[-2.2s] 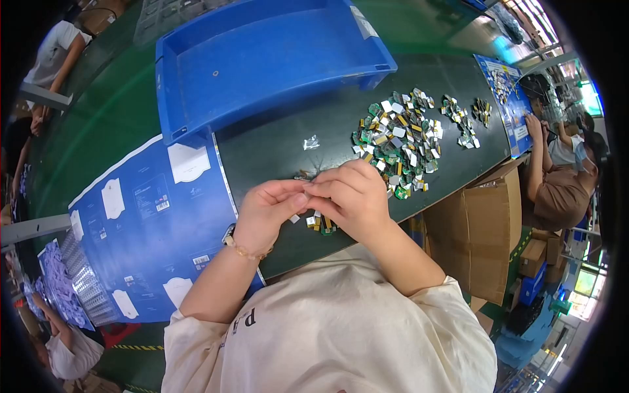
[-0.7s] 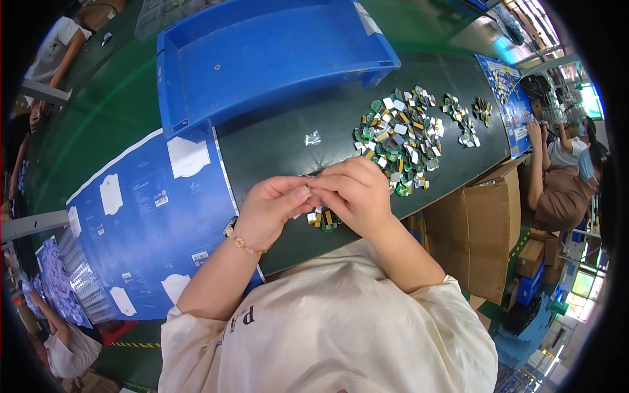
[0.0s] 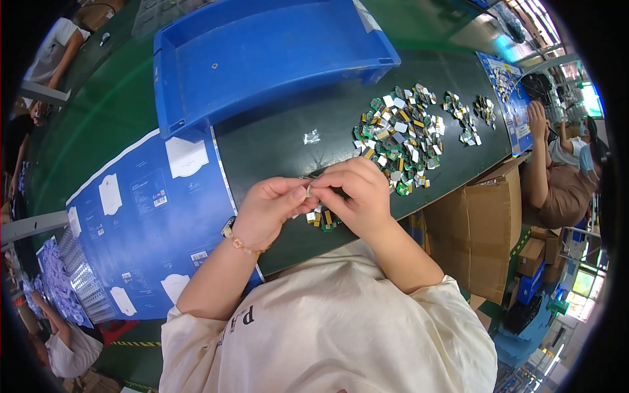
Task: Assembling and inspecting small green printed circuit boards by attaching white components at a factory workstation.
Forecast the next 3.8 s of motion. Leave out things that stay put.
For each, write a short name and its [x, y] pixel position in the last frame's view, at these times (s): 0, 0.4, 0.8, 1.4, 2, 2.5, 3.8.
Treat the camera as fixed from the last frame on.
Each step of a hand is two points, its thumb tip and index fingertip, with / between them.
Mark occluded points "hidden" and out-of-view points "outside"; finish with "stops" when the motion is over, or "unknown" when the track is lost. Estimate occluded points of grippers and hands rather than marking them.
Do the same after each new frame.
small green circuit board with silver-white component: [309, 188] [309, 186] [310, 181] [311, 181] [310, 181] [310, 181] [303, 170]
left hand: [298, 189]/[312, 185] [299, 192]/[311, 185] [301, 189]/[313, 180] [305, 193]/[314, 178] [302, 189]/[312, 176] [302, 189]/[310, 178] [298, 184]/[305, 171]
right hand: [317, 191]/[321, 185] [317, 192]/[322, 185] [317, 188]/[324, 181] [321, 185]/[328, 178] [322, 182]/[325, 177] [320, 182]/[324, 178] [342, 162]/[356, 161]

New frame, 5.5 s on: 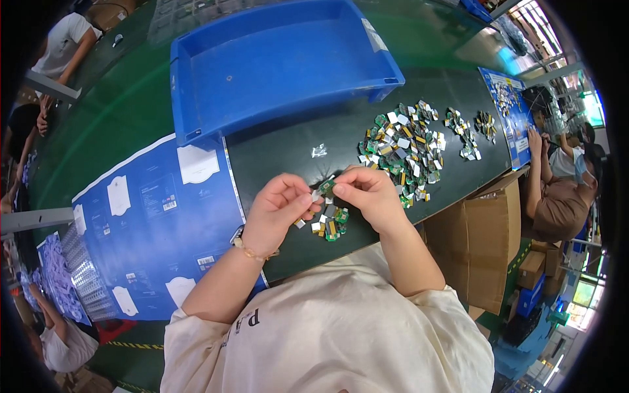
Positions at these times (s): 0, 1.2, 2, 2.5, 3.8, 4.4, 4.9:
small green circuit board with silver-white component: [323, 189] [324, 193] [321, 191] [318, 191] [308, 184] [315, 189] [302, 178]
right hand: [333, 190]/[331, 185] [324, 199]/[327, 198] [323, 196]/[330, 195] [321, 194]/[333, 192] [323, 197]/[328, 189] [326, 192]/[329, 188] [323, 196]/[325, 180]

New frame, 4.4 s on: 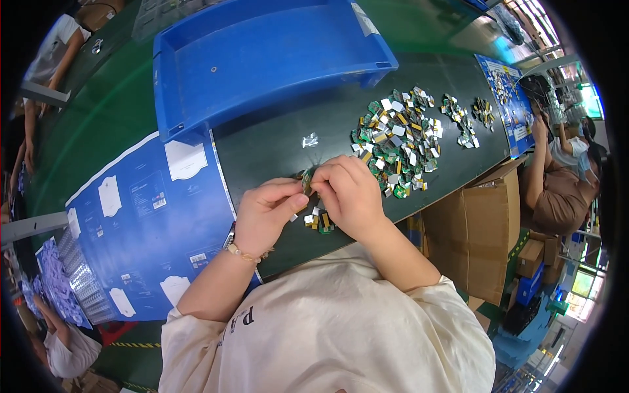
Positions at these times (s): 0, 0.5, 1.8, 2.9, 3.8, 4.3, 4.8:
small green circuit board with silver-white component: [307, 181] [293, 169] [286, 168] hidden hidden hidden hidden
left hand: [300, 198]/[304, 189] [288, 182]/[297, 171] [286, 178]/[294, 164] [316, 210]/[316, 203] [323, 235]/[337, 218] [319, 225]/[331, 214] [298, 200]/[311, 190]
right hand: [319, 183]/[321, 179] [315, 188]/[316, 171] [311, 186]/[314, 181] [331, 134]/[329, 125] [371, 162]/[376, 144] [357, 171]/[359, 162] [312, 208]/[306, 195]

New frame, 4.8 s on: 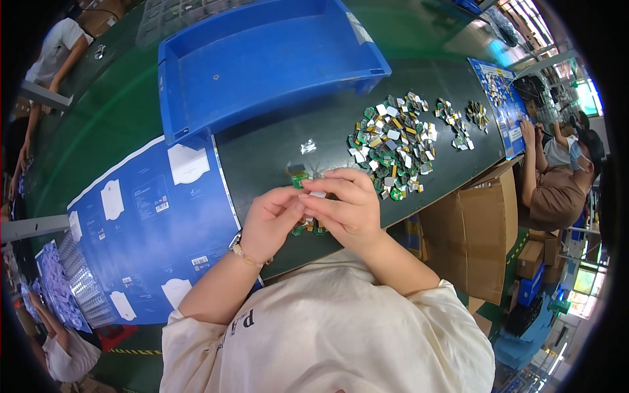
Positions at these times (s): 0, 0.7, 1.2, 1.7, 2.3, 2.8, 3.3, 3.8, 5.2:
small green circuit board with silver-white component: [301, 182] [306, 195] [308, 192] [305, 190] [286, 176] [317, 199] [318, 188] [319, 198] [317, 195]
left hand: [298, 203]/[310, 193] [298, 201]/[307, 191] [302, 201]/[309, 190] [294, 196]/[303, 184] [278, 185]/[287, 171] [306, 207]/[310, 184] [299, 198]/[310, 189] [310, 204]/[315, 189] [296, 197]/[309, 192]
right hand: [311, 210]/[306, 197] [314, 204]/[310, 189] [315, 207]/[316, 195] [310, 205]/[313, 198] [333, 77]/[335, 49] [323, 174]/[302, 169] [331, 193]/[323, 175] [322, 206]/[330, 204] [318, 201]/[323, 197]

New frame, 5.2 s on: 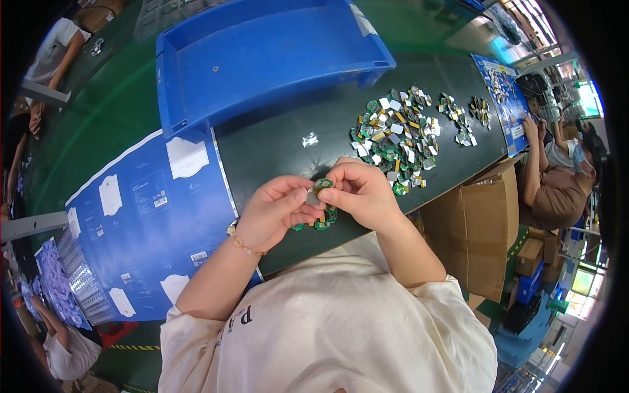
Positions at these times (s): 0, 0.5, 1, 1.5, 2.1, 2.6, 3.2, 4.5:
small green circuit board with silver-white component: [318, 190] [317, 188] [316, 187] [313, 188] [301, 170] [300, 170] [289, 161] [283, 161]
left hand: [297, 191]/[310, 186] [295, 189]/[308, 181] [295, 188]/[308, 181] [307, 200]/[305, 191] [285, 182]/[298, 173] [293, 188]/[297, 177] [285, 177]/[290, 162] [284, 179]/[282, 156]
right hand: [319, 195]/[325, 191] [320, 192]/[328, 191] [318, 192]/[329, 189] [318, 192]/[329, 187] [309, 181]/[312, 171] [316, 177]/[320, 170] [314, 181]/[319, 176] [304, 192]/[296, 162]

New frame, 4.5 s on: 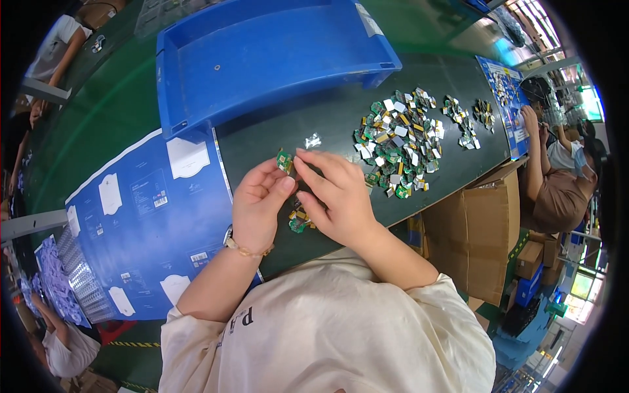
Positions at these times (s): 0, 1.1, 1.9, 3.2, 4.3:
small green circuit board with silver-white component: hidden hidden hidden [291, 165] [306, 183]
left hand: [286, 180]/[285, 157] [321, 215]/[325, 208] [307, 207]/[316, 204] [299, 188]/[294, 161] [303, 199]/[307, 176]
right hand: [306, 194]/[298, 164] [318, 142]/[325, 121] [386, 156]/[393, 154] [367, 111]/[358, 91] [332, 174]/[319, 156]

